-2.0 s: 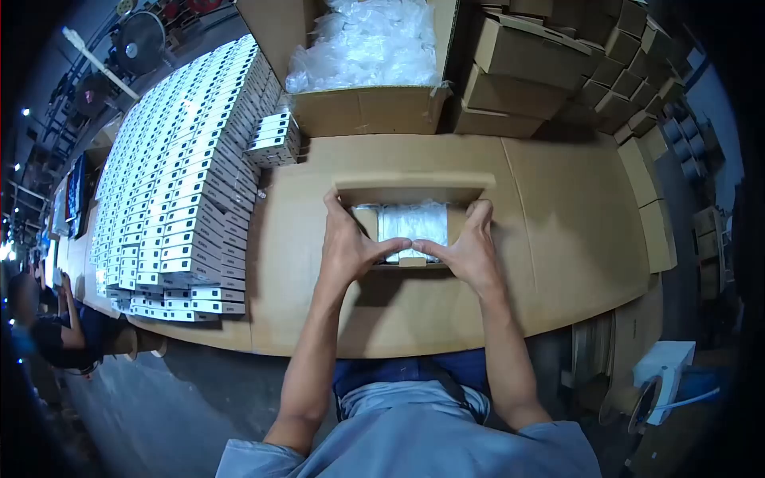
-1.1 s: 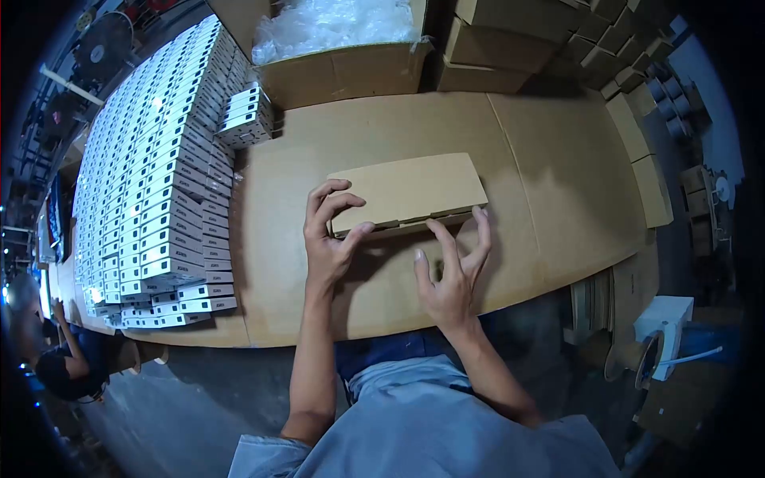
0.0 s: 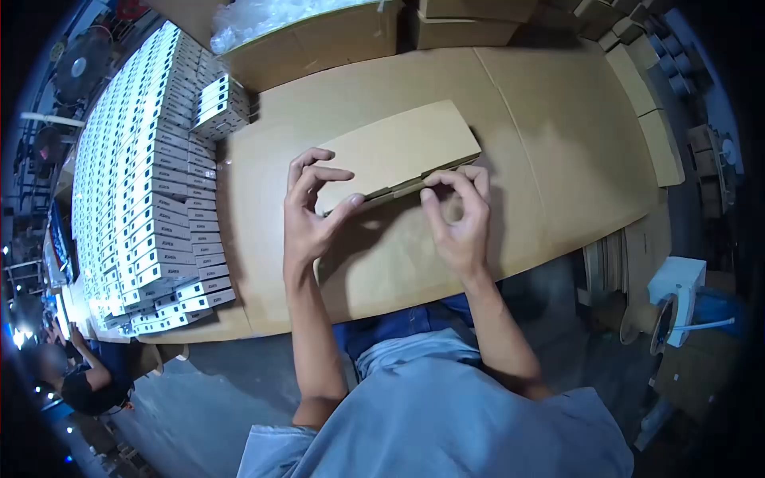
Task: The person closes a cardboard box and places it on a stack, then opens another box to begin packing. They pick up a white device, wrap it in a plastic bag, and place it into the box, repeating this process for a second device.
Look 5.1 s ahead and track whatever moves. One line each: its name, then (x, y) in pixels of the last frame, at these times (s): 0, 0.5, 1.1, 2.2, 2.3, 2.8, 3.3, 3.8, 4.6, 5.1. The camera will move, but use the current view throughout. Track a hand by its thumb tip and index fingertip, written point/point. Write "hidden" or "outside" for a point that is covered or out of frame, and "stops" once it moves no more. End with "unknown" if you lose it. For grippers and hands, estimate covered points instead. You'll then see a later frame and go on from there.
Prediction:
filled brown cardboard box: (397, 155) (393, 155) (388, 160) (377, 152) (363, 155) (374, 141) (559, 133) (548, 145) (627, 89) (630, 79)
left hand: (361, 201)/(347, 176) (358, 190)/(360, 179) (397, 202)/(377, 199) (380, 194)/(358, 182) (369, 190)/(338, 169) (360, 177)/(324, 132) (519, 135)/(507, 101) (517, 140)/(501, 105) (608, 72)/(599, 50) (609, 67)/(602, 44)
right hand: (428, 195)/(437, 183) (473, 158)/(470, 151) (424, 199)/(429, 182) (414, 187)/(429, 160) (410, 185)/(421, 152) (415, 173)/(421, 127) (558, 179)/(611, 153) (553, 188)/(600, 172) (625, 117)/(656, 131) (631, 105)/(651, 115)

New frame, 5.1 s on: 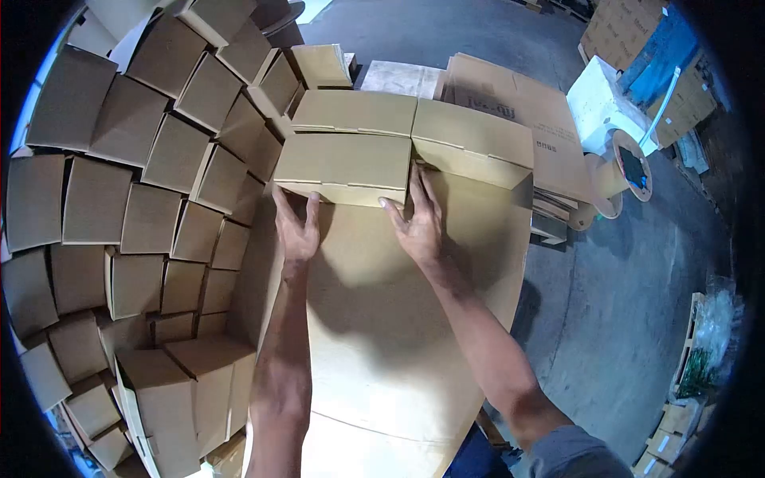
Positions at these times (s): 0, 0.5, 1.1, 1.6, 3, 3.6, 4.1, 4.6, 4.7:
brown cardboard box with flap lid: (158, 412) (158, 412) (158, 412) (158, 412) (158, 412) outside outside stops
left hand: (314, 196)/(279, 175) (314, 187)/(277, 164) (336, 306)/(287, 279) (352, 413)/(330, 396) (363, 454)/(356, 448) outside outside outside outside
right hand: (382, 201)/(413, 162) (383, 201)/(412, 159) (399, 203)/(424, 177) (421, 276)/(436, 253) (415, 305)/(416, 288) outside outside outside outside

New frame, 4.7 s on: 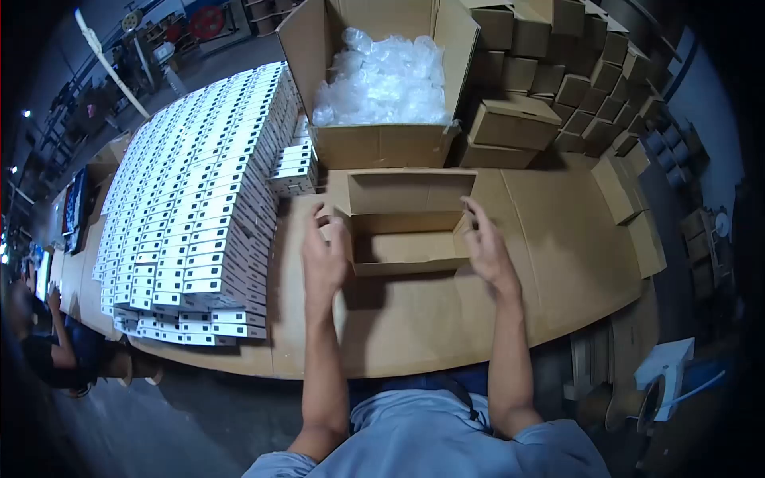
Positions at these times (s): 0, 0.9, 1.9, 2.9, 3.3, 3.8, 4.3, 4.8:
brown cardboard box with flap lid: (409, 234) (405, 204) (406, 173) stops
small white boxed device: hidden hidden (286, 186) (463, 243) (462, 234) (445, 219) (420, 264) (426, 278)
clear plastic bag: hidden hidden hidden (359, 38) outside (392, 214) (402, 309) (398, 306)
left hand: (345, 224)/(319, 206) (397, 240)/(404, 231) (301, 205)/(296, 186) (347, 42)/(354, 39) outside (364, 238)/(368, 233) (382, 294)/(380, 285) (363, 284)/(336, 293)
right hand: (463, 231)/(468, 201) (438, 189)/(450, 186) (384, 267)/(383, 245) (465, 259)/(458, 248) (462, 252)/(454, 241) (411, 251)/(426, 224) (416, 281)/(416, 282) (418, 298)/(427, 306)

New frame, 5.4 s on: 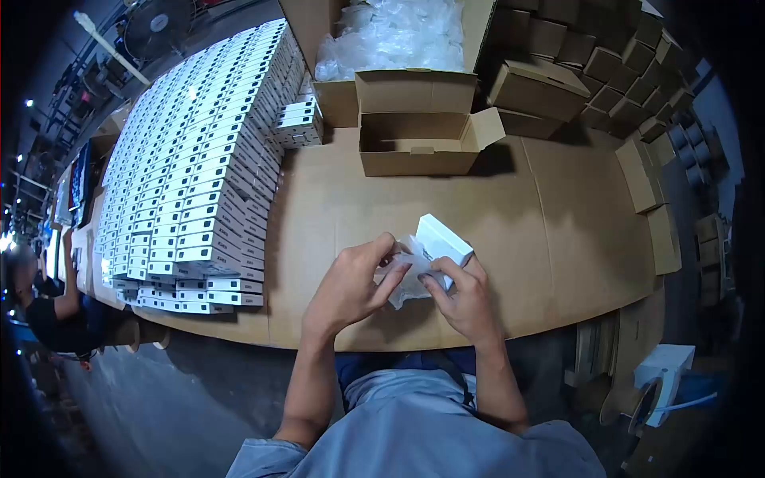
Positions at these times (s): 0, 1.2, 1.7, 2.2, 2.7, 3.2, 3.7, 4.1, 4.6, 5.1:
small white boxed device: (442, 245) (450, 242) (413, 260) (407, 263) (421, 251) (415, 263) (398, 267) (400, 256) (402, 262) (402, 267)
clear plastic bag: (406, 274) (412, 291) (417, 304) (406, 299) (416, 278) (413, 273) (396, 267) (397, 256) (400, 257) (401, 262)
left hand: (402, 261)/(393, 259) (413, 294)/(404, 269) (414, 301)/(407, 278) (376, 260)/(397, 252) (385, 266)/(394, 259) (384, 259)/(379, 252) (356, 255)/(355, 251) (390, 267)/(383, 239) (373, 246)/(390, 253) (367, 244)/(389, 245)
right hand: (428, 280)/(433, 271) (466, 257)/(487, 213) (432, 255)/(431, 232) (424, 280)/(416, 241) (434, 261)/(429, 237) (433, 256)/(443, 240) (445, 253)/(450, 231) (414, 271)/(420, 241) (436, 252)/(435, 230) (417, 276)/(410, 254)

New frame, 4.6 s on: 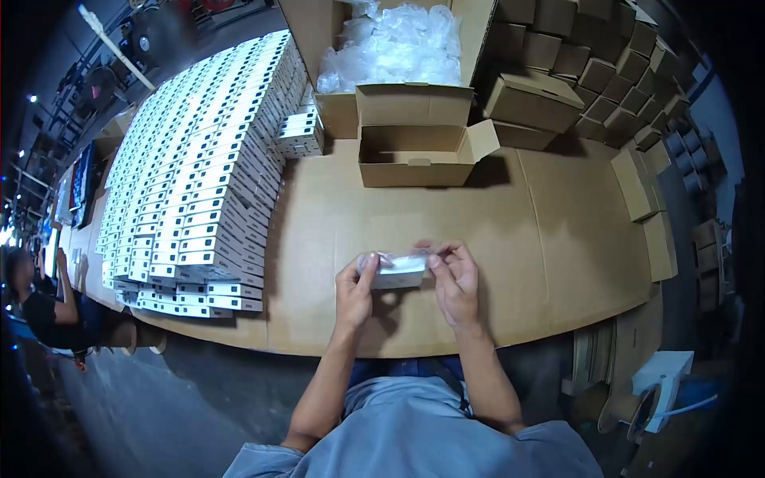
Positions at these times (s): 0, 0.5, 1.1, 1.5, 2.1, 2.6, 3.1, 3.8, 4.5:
small white boxed device: (398, 270) (399, 274) (407, 276) (462, 170) (461, 135) (459, 145) stops
clear plastic bag: (397, 265) (397, 270) (406, 280) (460, 165) (460, 133) (458, 143) stops
small white boxed device: hidden hidden hidden hidden (290, 128) (286, 128) (310, 169) (477, 231) (468, 197)
left hand: (371, 254)/(387, 261) (365, 252)/(386, 253) (396, 272)/(400, 259) (349, 232)/(352, 218) (297, 163)/(279, 143) (301, 155)/(289, 128) (313, 191)/(309, 179) (366, 59)/(370, 50) outside
right hand: (431, 260)/(430, 239) (412, 283)/(407, 262) (431, 285)/(429, 268) (478, 194)/(488, 180) (468, 147)/(474, 139) (470, 157)/(471, 148) (410, 218)/(412, 192) (476, 248)/(469, 237) (469, 223)/(461, 210)

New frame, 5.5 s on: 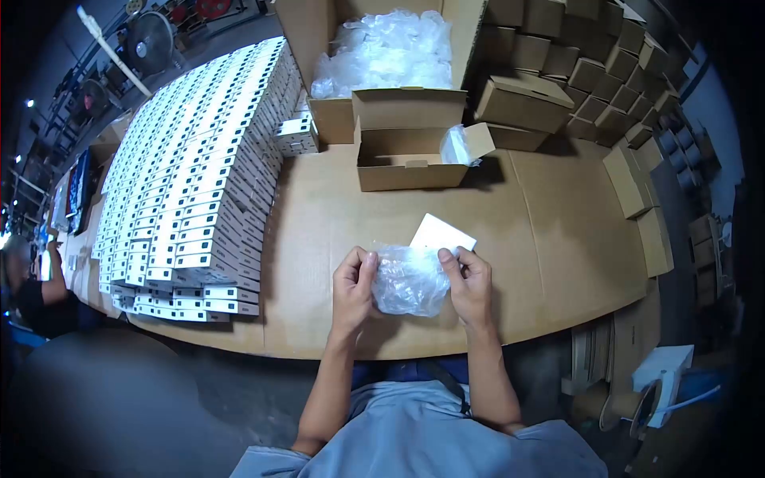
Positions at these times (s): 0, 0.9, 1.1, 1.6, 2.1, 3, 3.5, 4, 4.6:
small white boxed device: (441, 239) (438, 248) (442, 244) (452, 230) (443, 237) (440, 232) (462, 214) (469, 215) (435, 224)
clear plastic bag: (409, 281) (413, 277) (411, 265) (419, 251) (413, 252) (401, 246) (403, 258) stops
left hand: (373, 255)/(374, 274) (400, 268)/(396, 266) (388, 243)/(384, 238) (408, 246)/(410, 218) (398, 219)/(395, 225) (407, 257)/(396, 228) (407, 267)/(394, 237) stops
right hand: (438, 254)/(438, 266) (424, 273)/(427, 261) (430, 264)/(433, 266) (433, 254)/(440, 250) (419, 266)/(435, 260) (426, 263)/(432, 251) (474, 230)/(495, 193) (484, 227)/(496, 193) (445, 222)/(449, 190)

